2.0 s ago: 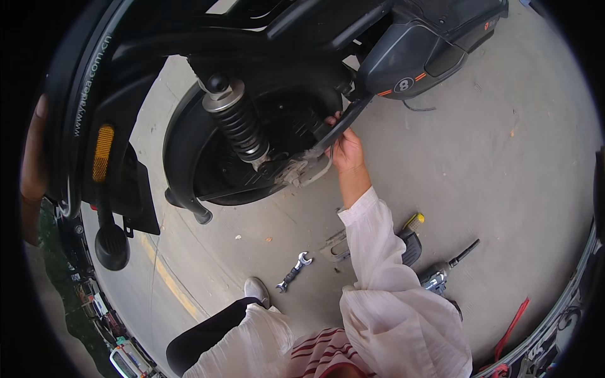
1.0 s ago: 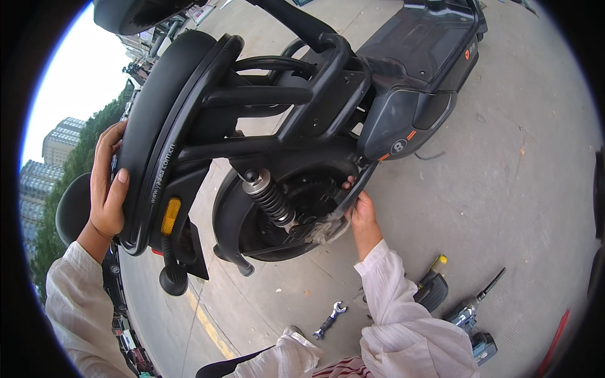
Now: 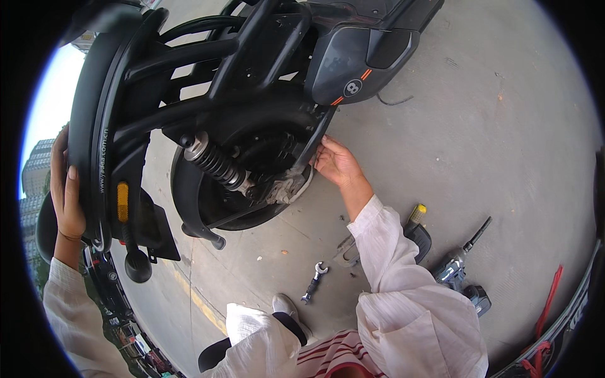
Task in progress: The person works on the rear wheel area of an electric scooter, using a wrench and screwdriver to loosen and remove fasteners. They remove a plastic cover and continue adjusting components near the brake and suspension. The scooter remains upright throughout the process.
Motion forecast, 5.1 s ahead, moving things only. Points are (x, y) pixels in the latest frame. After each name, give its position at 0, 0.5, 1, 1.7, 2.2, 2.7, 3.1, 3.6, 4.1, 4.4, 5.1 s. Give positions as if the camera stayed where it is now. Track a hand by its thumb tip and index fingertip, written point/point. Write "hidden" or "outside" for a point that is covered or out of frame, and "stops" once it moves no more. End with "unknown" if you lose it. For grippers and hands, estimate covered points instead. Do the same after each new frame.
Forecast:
double open-end wrench with black grip: (315, 282) (315, 282) (315, 282) (315, 282) (315, 282) (316, 282) (318, 281) (336, 271) (320, 280) (328, 297) (284, 233)
gray motor cable: (313, 163) (317, 163) (332, 176) (334, 177) (329, 181) (326, 185) stops
left hand: (73, 169)/(65, 129) (72, 163)/(68, 125) (71, 150)/(72, 120) (83, 136)/(83, 104) unknown
right hand: (321, 134)/(316, 130) (317, 139)/(312, 137) (343, 137)/(340, 156) (295, 200)/(314, 197) (304, 214)/(305, 191) (323, 272)/(321, 270) (312, 270)/(310, 265) (331, 274)/(330, 272) (318, 279)/(316, 278) (328, 294)/(326, 295) (288, 241)/(295, 242)

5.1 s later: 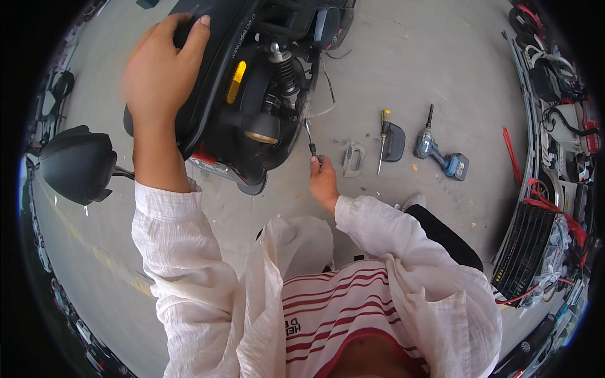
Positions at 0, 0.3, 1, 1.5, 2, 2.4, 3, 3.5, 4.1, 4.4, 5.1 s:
left hand: (209, 22)/(190, 15) (218, 18)/(195, 18) (211, 19)/(194, 17) (187, 20)/(172, 18) (309, 168)/(292, 155) (313, 148)/(309, 156) (311, 151)/(308, 163) (308, 152)/(305, 161) (309, 151)/(307, 161) (311, 150)/(309, 159) (318, 146)/(316, 156)
right hand: (316, 159)/(318, 163) (317, 156)/(315, 159) (309, 156)/(311, 154) (301, 154)/(304, 150) (325, 127)/(330, 124) (311, 32)/(317, 19) (286, 17)/(291, 13) (278, 16)/(281, 11) (289, 19)/(295, 18) (289, 18)/(294, 16) (284, 12)/(287, 2)

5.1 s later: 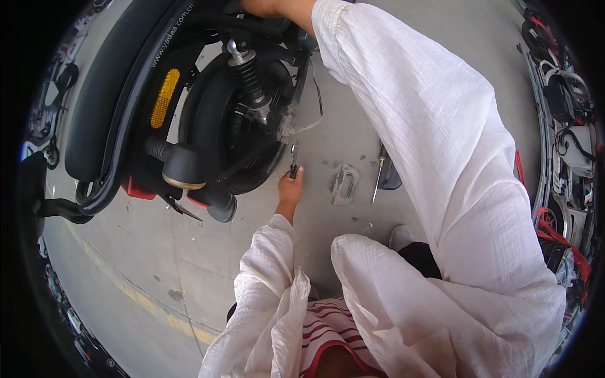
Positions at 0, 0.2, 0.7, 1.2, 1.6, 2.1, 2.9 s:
double open-end wrench with black grip: (293, 169) (277, 191) (266, 181) (268, 174) (267, 174) (264, 174) (282, 184)
left hand: (300, 166)/(298, 177) (286, 190)/(285, 203) (271, 178)/(272, 194) (274, 173)/(273, 191) (272, 173)/(271, 191) (270, 180)/(264, 185) (222, 217)/(219, 212)
right hand: (245, 10)/outside (275, 80)/(283, 73) (263, 175)/(264, 185) (270, 164)/(270, 178) (266, 162)/(268, 174) (265, 176)/(269, 175) (277, 181)/(279, 180)

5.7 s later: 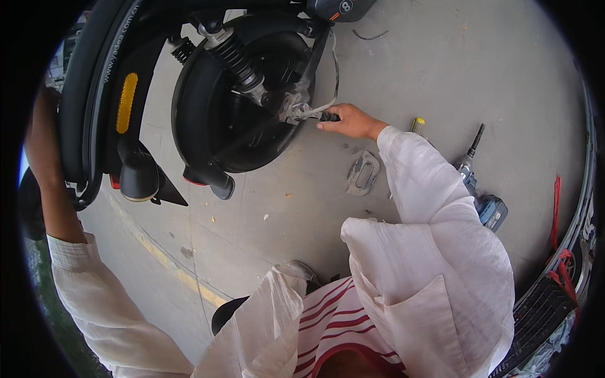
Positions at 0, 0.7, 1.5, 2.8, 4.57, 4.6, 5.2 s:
double open-end wrench with black grip: (329, 117) (333, 110) (299, 157) (332, 145) (274, 154) (274, 153) (281, 159)
right hand: (319, 128)/(328, 122) (328, 120)/(344, 112) (298, 141)/(292, 171) (320, 154)/(337, 161) (269, 132)/(265, 157) (269, 132)/(264, 156) (268, 144)/(272, 166)

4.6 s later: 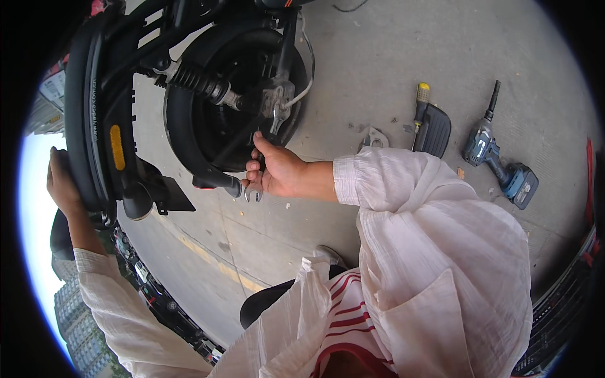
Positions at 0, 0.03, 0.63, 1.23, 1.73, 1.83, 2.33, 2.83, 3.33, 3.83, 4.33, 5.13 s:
double open-end wrench with black grip: (264, 151) (263, 151) (274, 154) (333, 127) (274, 157) (268, 152) (316, 114) (318, 144) (271, 155) (314, 83) (323, 135) (316, 117)
right hand: (255, 132)/(256, 156) (254, 132)/(254, 156) (258, 142)/(266, 162) (325, 135)/(338, 141) (263, 139)/(267, 161) (259, 130)/(261, 155) (310, 119)/(319, 117) (309, 151)/(324, 158) (260, 134)/(262, 158) (318, 84)/(319, 74) (315, 141)/(325, 144) (309, 124)/(318, 123)

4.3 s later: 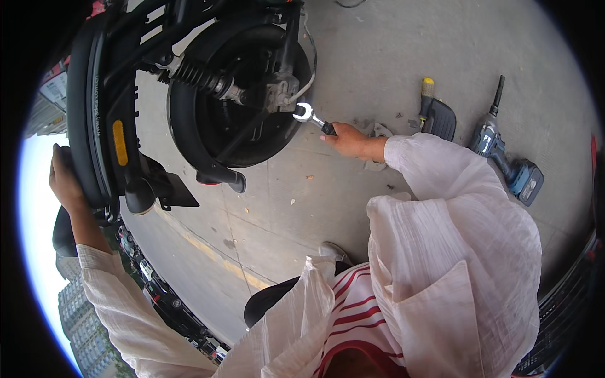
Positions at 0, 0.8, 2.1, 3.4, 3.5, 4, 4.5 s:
double open-end wrench with black grip: (329, 129) (322, 111) (283, 148) (382, 108) stops
right hand: (321, 136)/(331, 139) (315, 119)/(324, 118) (267, 136)/(272, 159) (293, 111)/(303, 100) (294, 108)/(306, 101) (285, 103)/(299, 98) (282, 101)/(296, 95)

